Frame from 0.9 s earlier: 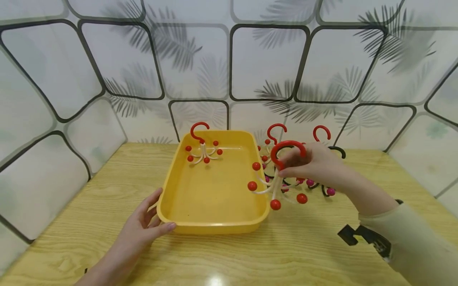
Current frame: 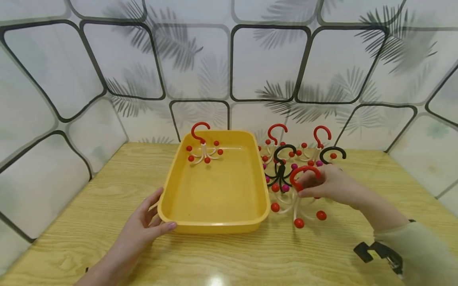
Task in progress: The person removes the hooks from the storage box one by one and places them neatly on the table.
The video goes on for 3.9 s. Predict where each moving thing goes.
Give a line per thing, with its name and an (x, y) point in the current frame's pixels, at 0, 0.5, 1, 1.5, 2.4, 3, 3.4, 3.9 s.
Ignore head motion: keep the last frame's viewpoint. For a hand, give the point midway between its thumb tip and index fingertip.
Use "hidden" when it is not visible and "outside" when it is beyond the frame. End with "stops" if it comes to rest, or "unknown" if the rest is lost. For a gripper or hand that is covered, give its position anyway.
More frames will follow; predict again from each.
white multi-arm hanger with red hook and ball tips: (298, 199) (295, 204) stops
right hand: (296, 191) (295, 197) (295, 201) (295, 202) (294, 183) (284, 171) (256, 165) (209, 152)

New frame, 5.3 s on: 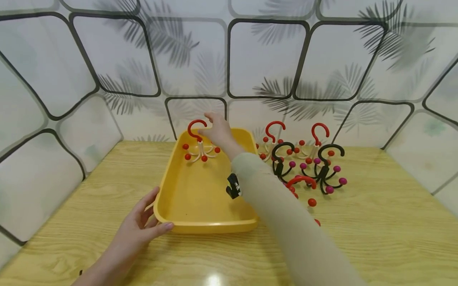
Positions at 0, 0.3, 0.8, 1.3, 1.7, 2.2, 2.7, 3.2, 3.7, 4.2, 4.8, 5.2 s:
white multi-arm hanger with red hook and ball tips: (200, 143) (200, 143) (199, 147) (196, 150) (195, 157) (213, 177) (245, 193) (310, 199) (360, 204) (359, 208) (351, 209) (352, 209)
right hand: (201, 122) (197, 125) (200, 127) (195, 127) (193, 129) (212, 145) (258, 159) (336, 160) (385, 164) (374, 178) (367, 184) (369, 185)

